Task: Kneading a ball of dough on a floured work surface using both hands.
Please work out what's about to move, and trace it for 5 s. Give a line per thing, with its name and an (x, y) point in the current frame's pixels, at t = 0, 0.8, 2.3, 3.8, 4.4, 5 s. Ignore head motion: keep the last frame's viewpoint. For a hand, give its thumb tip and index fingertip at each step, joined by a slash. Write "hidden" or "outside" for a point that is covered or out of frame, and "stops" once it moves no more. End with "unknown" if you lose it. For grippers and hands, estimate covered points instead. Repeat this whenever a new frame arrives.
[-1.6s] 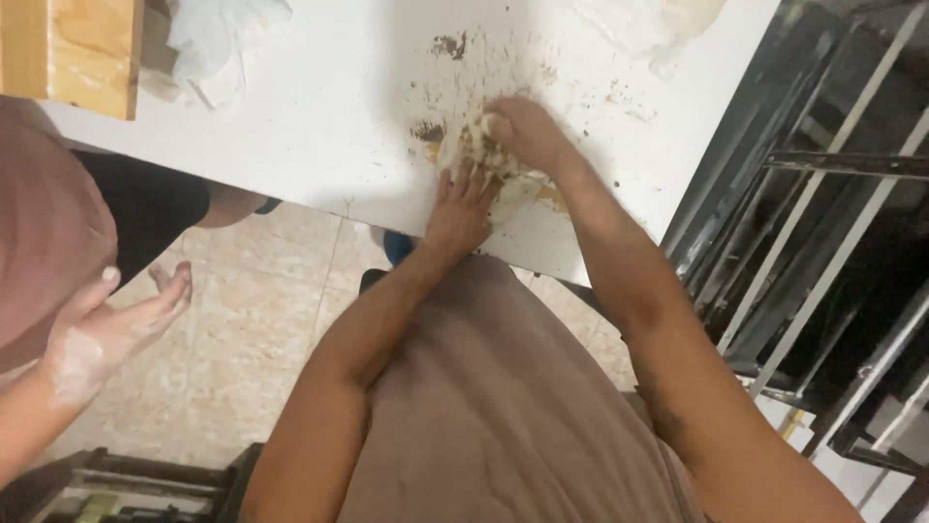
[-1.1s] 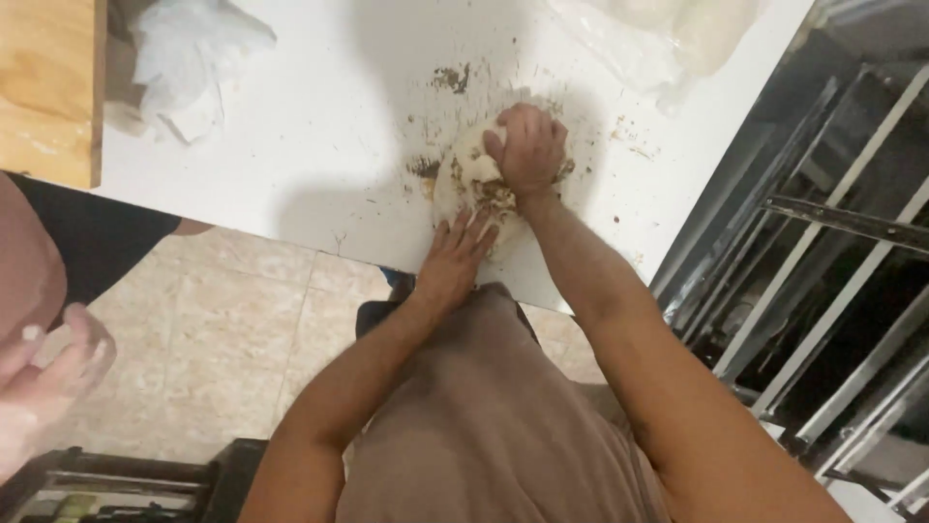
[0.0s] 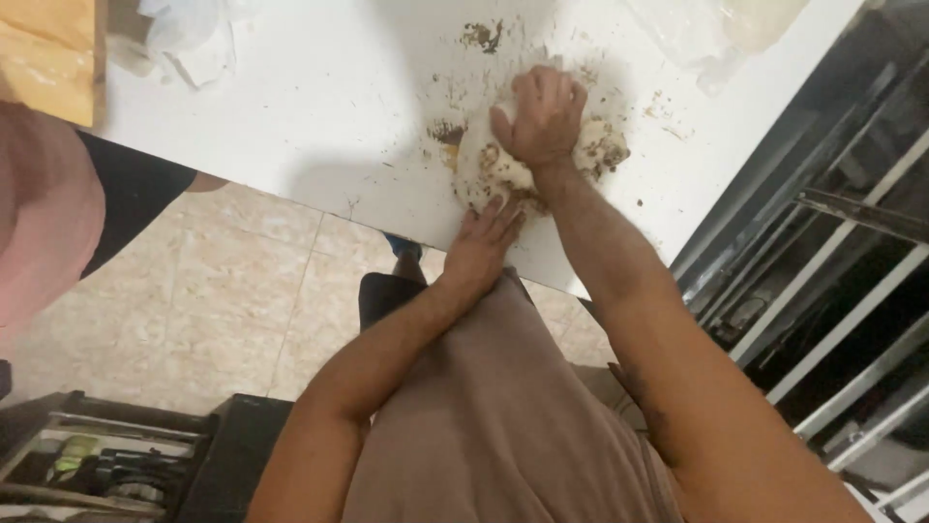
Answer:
speckled lump of dough: (534, 157) (554, 177) (534, 137) (517, 146) stops
left hand: (503, 255)/(523, 214) (499, 247)/(509, 222) (509, 246)/(518, 208) (537, 127)/(477, 94) (503, 130)/(472, 96) (441, 223)/(438, 208)
right hand: (497, 107)/(517, 89) (498, 212)/(521, 221) (463, 58)/(486, 82) (555, 43)/(552, 43) (578, 107)/(567, 96) (589, 79)/(567, 45)

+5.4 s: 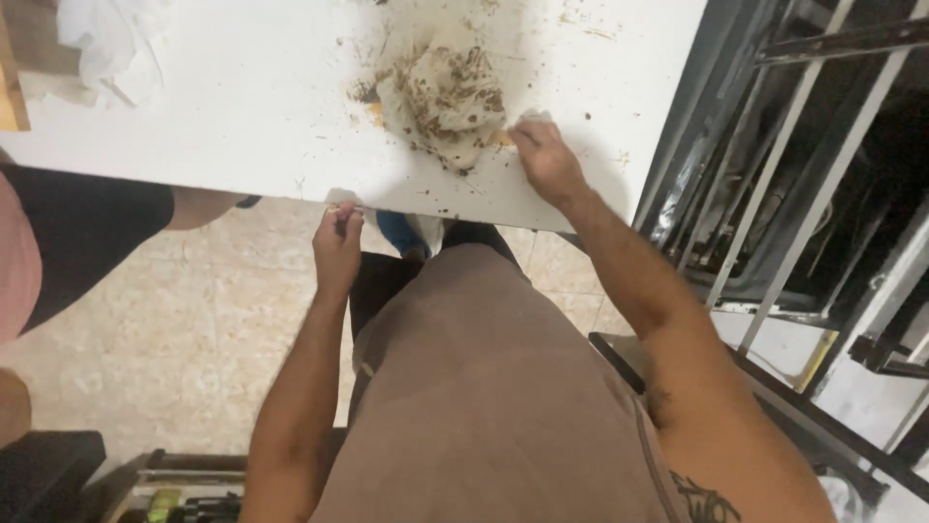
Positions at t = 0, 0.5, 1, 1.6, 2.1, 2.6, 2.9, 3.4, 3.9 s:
speckled lump of dough: (447, 90) (447, 90) (447, 90) (447, 90) (449, 96) (455, 111) (453, 113) (457, 112) (470, 131)
left hand: (354, 214)/(359, 207) (370, 198)/(370, 189) (372, 215)/(367, 218) (394, 134)/(389, 123) (448, 125)/(385, 43) (447, 125)/(426, 80) (447, 132)/(435, 78) (462, 149)/(437, 79) (456, 152)/(466, 102)
right hand: (515, 129)/(509, 134) (507, 143)/(514, 131) (493, 145)/(496, 137) (481, 53)/(472, 40) (446, 31)/(443, 31) (447, 87)/(440, 57) (433, 85)/(442, 55) (434, 104)/(438, 55) (464, 128)/(483, 132)

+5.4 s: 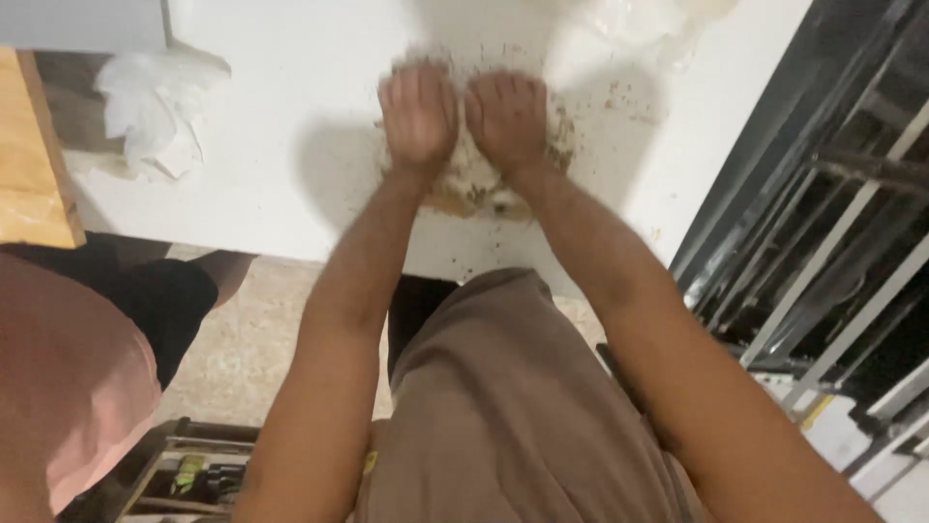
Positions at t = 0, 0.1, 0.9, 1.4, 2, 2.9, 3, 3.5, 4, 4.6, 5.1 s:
speckled lump of dough: (472, 145) (466, 138) (472, 185) (491, 172) (480, 203) (479, 150) (470, 157) (501, 211) (472, 147) (508, 218) (481, 178)
left hand: (444, 80)/(438, 73) (450, 73)/(443, 67) (465, 165)/(467, 142) (443, 162)/(428, 137) (481, 249)/(489, 228) (472, 247)/(490, 194) (463, 242)/(484, 198) (483, 279)/(477, 255) (471, 258)/(492, 223) (484, 264)/(493, 241) (467, 284)/(487, 245)
right hand: (464, 96)/(477, 90) (467, 91)/(482, 96) (470, 158)/(478, 146) (555, 123)/(545, 119) (476, 146)/(477, 144) (431, 84)/(457, 94) (432, 89)/(450, 98) (442, 239)/(458, 244) (433, 54)/(440, 25) (450, 241)/(463, 223) (432, 133)/(432, 135)

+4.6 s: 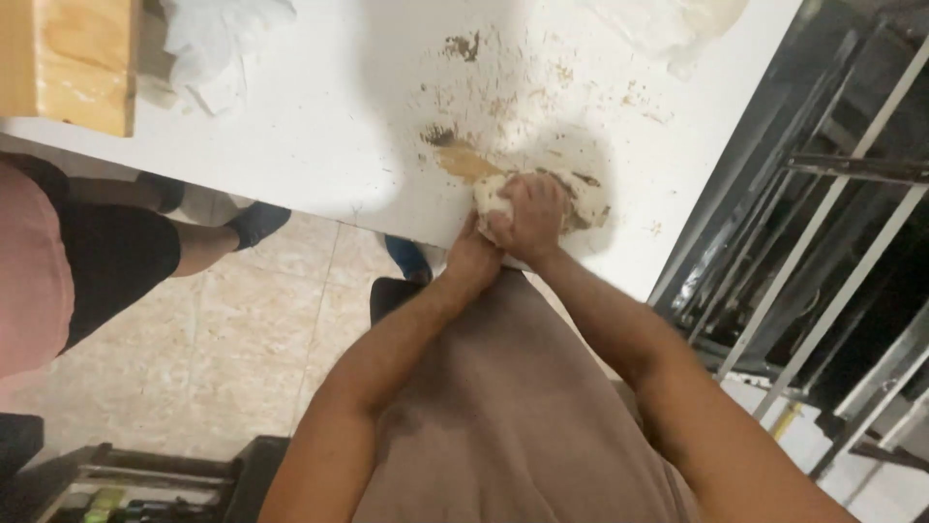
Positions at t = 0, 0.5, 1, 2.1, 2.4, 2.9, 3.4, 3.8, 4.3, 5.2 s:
speckled lump of dough: (537, 200) (517, 160) (548, 169) (563, 176) (549, 158) (530, 169) (508, 176) (511, 155) (501, 179) (518, 156)
left hand: (504, 250)/(513, 230) (493, 262)/(514, 227) (490, 255)/(496, 235) (467, 241)/(469, 217) (524, 198)/(496, 157) (507, 210)/(488, 158) (491, 220)/(473, 183) (512, 224)/(491, 176) (522, 234)/(525, 195) (498, 143)/(483, 116)
right hand: (493, 207)/(504, 193) (480, 110)/(476, 116) (478, 200)/(485, 205) (521, 173)/(516, 185) (597, 107)/(595, 112) (554, 119)/(517, 133) (489, 157)/(506, 143) (520, 84)/(507, 84) (515, 137)/(503, 145) (583, 111)/(574, 120)

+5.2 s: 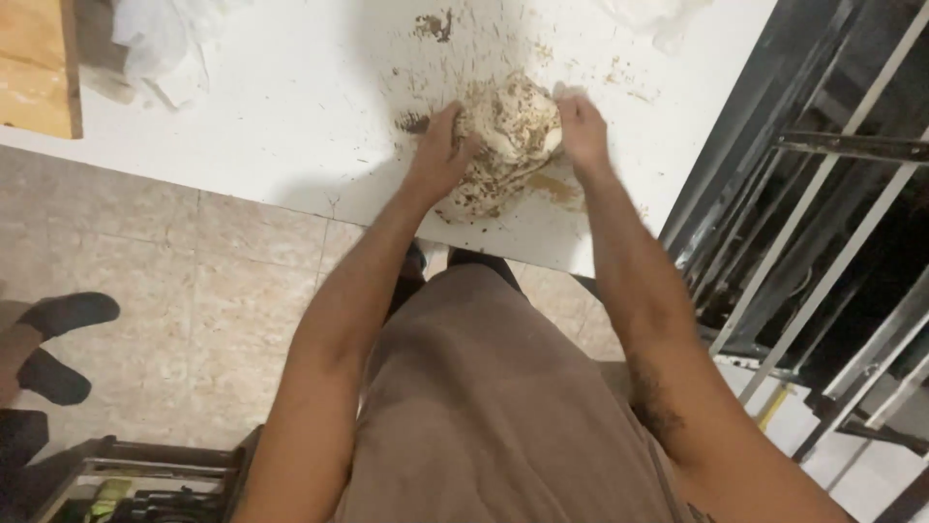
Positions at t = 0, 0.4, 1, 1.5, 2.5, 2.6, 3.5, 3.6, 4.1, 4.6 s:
speckled lump of dough: (501, 145) (485, 170) (496, 128) (496, 141) (500, 183) (499, 173) (485, 172) (473, 173) (492, 164) (483, 165)
left hand: (477, 133)/(462, 104) (479, 105)/(488, 123) (479, 67)/(472, 45) (425, 133)/(434, 136) (481, 219)/(476, 172) (510, 223)/(497, 152) (487, 189)/(477, 163) (482, 197)/(468, 180) (499, 143)/(471, 141) (476, 143)/(462, 124)
right hand: (567, 95)/(559, 105) (506, 119)/(495, 153) (507, 53)/(500, 56) (557, 142)/(521, 146) (533, 152)/(499, 161) (540, 153)/(504, 155) (469, 190)/(482, 139) (467, 195)/(476, 157) (503, 137)/(517, 143) (489, 124)/(499, 94)

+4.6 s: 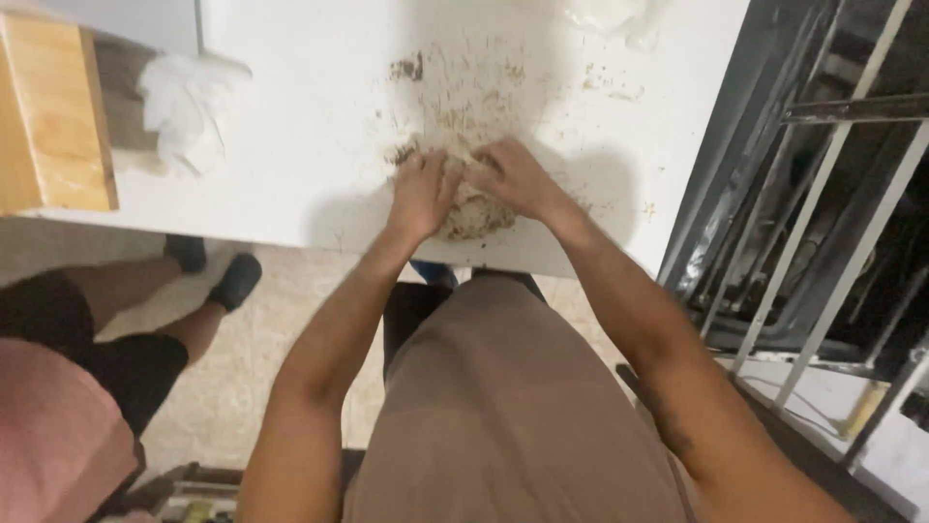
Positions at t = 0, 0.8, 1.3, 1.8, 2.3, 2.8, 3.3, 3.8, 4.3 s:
speckled lump of dough: (467, 189) (464, 144) (471, 200) (461, 102) (471, 155) (470, 156) (471, 168) (460, 190) (458, 102)
left hand: (458, 170)/(446, 154) (448, 90)/(437, 83) (455, 167)/(460, 200) (446, 56)/(439, 43) (468, 122)/(465, 135) (468, 145)/(461, 115) (453, 139)/(451, 137) (454, 204)/(452, 185) (443, 51)/(440, 52)
right hand: (463, 152)/(473, 122) (456, 81)/(464, 71) (466, 190)/(481, 194) (455, 51)/(462, 45) (472, 119)/(483, 138) (468, 146)/(471, 115) (479, 140)/(482, 144) (456, 210)/(470, 214) (451, 45)/(461, 37)

